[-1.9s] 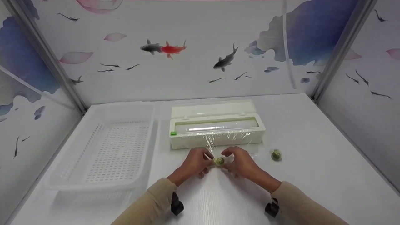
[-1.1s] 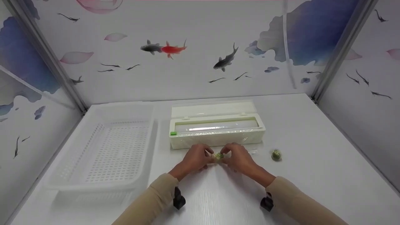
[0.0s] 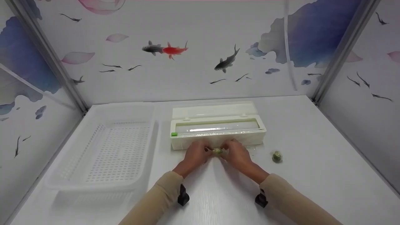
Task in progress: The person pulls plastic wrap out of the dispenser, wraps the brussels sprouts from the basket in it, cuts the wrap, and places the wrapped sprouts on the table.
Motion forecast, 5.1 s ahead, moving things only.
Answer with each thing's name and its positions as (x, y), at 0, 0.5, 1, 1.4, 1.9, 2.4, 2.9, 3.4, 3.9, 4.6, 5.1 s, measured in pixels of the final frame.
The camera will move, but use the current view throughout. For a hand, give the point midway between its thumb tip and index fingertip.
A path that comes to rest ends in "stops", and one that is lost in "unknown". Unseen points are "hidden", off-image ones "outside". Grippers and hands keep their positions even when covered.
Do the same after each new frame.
clear plastic wrap sheet: (217, 148) (216, 148) (215, 151) (205, 155) stops
green slide cutter of the dispenser: (174, 134) (174, 134) (174, 134) (174, 134) (174, 134) (174, 134) (174, 134) (175, 135) (180, 134) (193, 133) (209, 132)
left hand: (216, 152) (215, 150) (207, 149) (183, 143) (182, 134) stops
right hand: (223, 153) (222, 150) (224, 147) (214, 138) (196, 131) (185, 131) (178, 134) (179, 135) (184, 133) (199, 134) (213, 132)

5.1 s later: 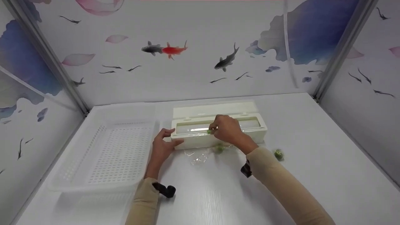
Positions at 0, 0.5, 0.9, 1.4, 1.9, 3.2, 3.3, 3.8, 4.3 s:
clear plastic wrap sheet: (214, 151) (214, 151) (214, 151) (214, 151) (214, 151) (223, 148) (223, 148) (223, 152) (223, 152)
green slide cutter of the dispenser: (210, 131) (237, 129) (258, 128) (262, 127) stops
left hand: (183, 135) (183, 136) (183, 135) (183, 135) (185, 134) (190, 149) (190, 151) (188, 161) (188, 161)
right hand: (214, 131) (240, 129) (262, 127) (267, 127) (262, 128) (261, 144) (261, 146) (263, 153) (261, 153)

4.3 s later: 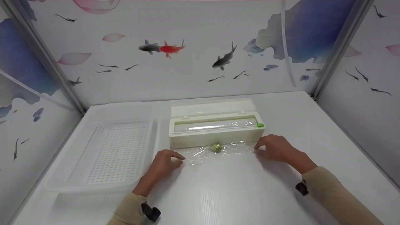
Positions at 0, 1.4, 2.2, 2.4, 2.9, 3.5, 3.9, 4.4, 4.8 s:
green brussels sprout: (216, 148) (217, 147) (216, 149) (216, 151) (216, 152) (216, 154) (218, 153) (221, 157) (221, 160)
clear plastic wrap sheet: (220, 151) (217, 149) (217, 151) (216, 152) (216, 153) (216, 155) (218, 154) (220, 157) (224, 165)
left hand: (186, 161) (217, 147) (217, 152) (216, 153) (217, 155) (217, 154) (214, 143) (202, 149) (201, 156)
right hand: (259, 151) (221, 149) (221, 149) (221, 150) (219, 152) (220, 155) (222, 154) (225, 156) (225, 158)

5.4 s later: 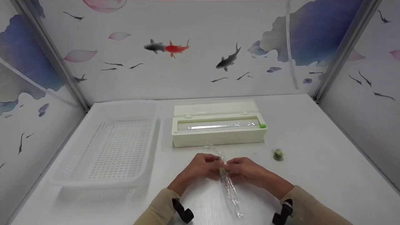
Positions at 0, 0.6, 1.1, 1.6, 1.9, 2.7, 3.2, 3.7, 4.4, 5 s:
clear plastic wrap sheet: (227, 178) (224, 178) (224, 179) (223, 177) (222, 173) (217, 159) stops

